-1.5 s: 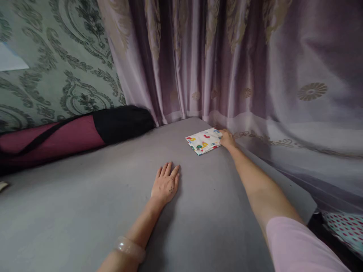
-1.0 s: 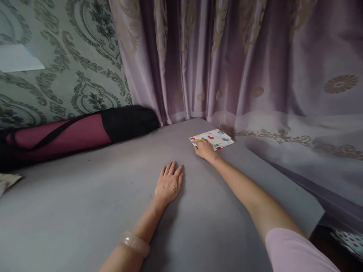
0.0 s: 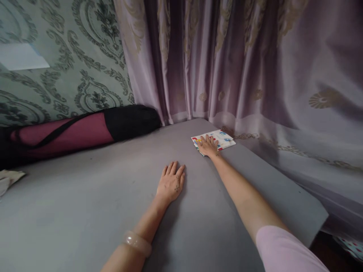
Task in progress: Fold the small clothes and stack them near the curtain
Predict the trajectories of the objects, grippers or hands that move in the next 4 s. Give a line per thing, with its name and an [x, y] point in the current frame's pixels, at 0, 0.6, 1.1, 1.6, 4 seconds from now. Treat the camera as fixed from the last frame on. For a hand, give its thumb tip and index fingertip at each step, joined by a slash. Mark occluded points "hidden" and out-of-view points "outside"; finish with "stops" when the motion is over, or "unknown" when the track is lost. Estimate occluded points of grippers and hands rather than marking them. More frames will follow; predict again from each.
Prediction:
right hand: [198, 141]/[201, 137] [214, 137]/[218, 136] [195, 144]/[198, 140] [187, 146]/[190, 139] [111, 216]/[109, 207]

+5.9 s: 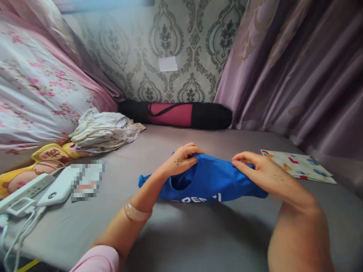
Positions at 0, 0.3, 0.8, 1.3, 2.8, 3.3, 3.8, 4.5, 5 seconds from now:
small blue Pepsi T-shirt: [204, 184] [201, 190] [195, 191] [194, 186] [203, 159] [201, 126] [199, 128] [206, 137] [203, 130]
left hand: [199, 160]/[207, 159] [204, 166]/[209, 164] [207, 165]/[197, 173] [180, 157]/[182, 161] [148, 108]/[157, 105] [140, 53]/[151, 52] [168, 55]/[168, 59] [169, 68]/[169, 73] [169, 63]/[173, 65]
right hand: [234, 161]/[233, 164] [227, 165]/[222, 166] [205, 168]/[201, 164] [211, 156]/[212, 163] [257, 124]/[250, 114] unknown

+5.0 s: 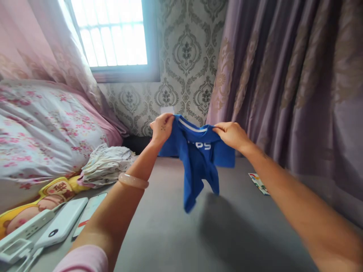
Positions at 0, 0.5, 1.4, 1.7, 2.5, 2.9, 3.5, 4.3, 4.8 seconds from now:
small blue Pepsi T-shirt: [197, 157] [198, 157] [199, 170] [206, 202] [196, 249] [195, 238] [194, 218] [196, 215] [195, 214]
left hand: [175, 119]/[176, 119] [177, 120]/[179, 120] [163, 118]/[167, 111] [140, 113]/[150, 100] [176, 181]/[177, 183] [176, 178]/[177, 180] [178, 169]/[178, 170] [203, 176]/[204, 173] [206, 177]/[204, 173]
right hand: [219, 121]/[217, 120] [224, 123]/[223, 125] [256, 123]/[247, 118] [280, 120]/[265, 120] [211, 184]/[211, 186] [209, 182]/[209, 185] [205, 172]/[206, 174] [212, 171]/[216, 175] [215, 172]/[218, 176]

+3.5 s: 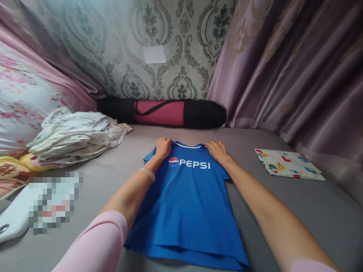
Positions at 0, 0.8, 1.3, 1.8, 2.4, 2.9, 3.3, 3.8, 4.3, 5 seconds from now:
small blue Pepsi T-shirt: [188, 193] [189, 191] [188, 191] [188, 190] [188, 189] [186, 189] [184, 184] [186, 192] [185, 192] [186, 197]
left hand: [171, 142]/[172, 143] [202, 151]/[203, 147] [206, 153]/[204, 147] [203, 152]/[203, 147] [204, 153]/[204, 148] [203, 154]/[202, 148] [188, 173]/[191, 163] [139, 240]/[144, 211] [132, 239]/[141, 219] [121, 249]/[137, 234]
right hand: [205, 146]/[206, 148] [213, 146]/[218, 151] [217, 147]/[220, 152] [221, 151]/[225, 153] [237, 151]/[232, 148] [225, 156]/[229, 159] [234, 168]/[233, 165] [242, 255]/[228, 238] [241, 242]/[236, 240] [256, 260]/[238, 247]

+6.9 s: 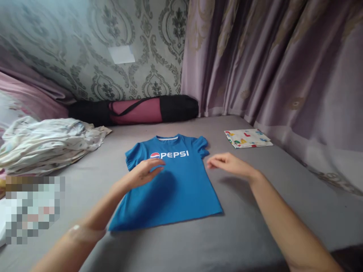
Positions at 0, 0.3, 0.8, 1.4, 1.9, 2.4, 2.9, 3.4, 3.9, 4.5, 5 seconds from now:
left hand: [163, 169]/[167, 166] [188, 143]/[192, 142] [192, 140]/[196, 136] [194, 139]/[196, 139] [194, 139]/[198, 137] [193, 137]/[195, 137] [192, 140]/[197, 135] [191, 141]/[195, 140] [188, 139]/[193, 136] [186, 140]/[191, 135] [184, 143]/[187, 139]
right hand: [210, 161]/[207, 166] [210, 138]/[205, 137] [203, 141]/[202, 141] [207, 137]/[206, 137] [201, 134]/[198, 136] [199, 148]/[202, 147] [205, 154]/[212, 155] [206, 142]/[206, 142] [199, 142]/[194, 137] [196, 145]/[199, 140] [191, 144]/[190, 138]

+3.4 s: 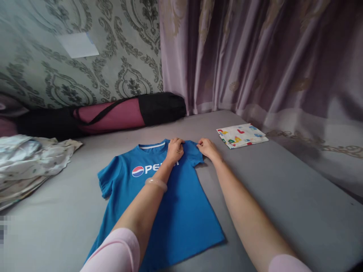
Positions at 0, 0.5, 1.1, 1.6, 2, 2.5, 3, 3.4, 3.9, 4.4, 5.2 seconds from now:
small blue Pepsi T-shirt: [162, 195] [163, 195] [163, 195] [163, 195] [163, 195] [158, 197] [156, 198] [151, 199] stops
left hand: [180, 145]/[185, 143] [176, 144]/[182, 139] [175, 144]/[179, 138] [172, 150]/[175, 144] [160, 159]/[153, 151] [110, 161]/[112, 157] [109, 165]/[110, 166] [111, 166]/[108, 169] [97, 160]/[99, 160] [108, 163]/[106, 160] [126, 163]/[120, 156]
right hand: [198, 145]/[198, 144] [189, 146]/[183, 141] [186, 150]/[190, 143] [180, 150]/[178, 142] [162, 151]/[166, 142] [163, 149]/[167, 141] [130, 160]/[133, 152] stops

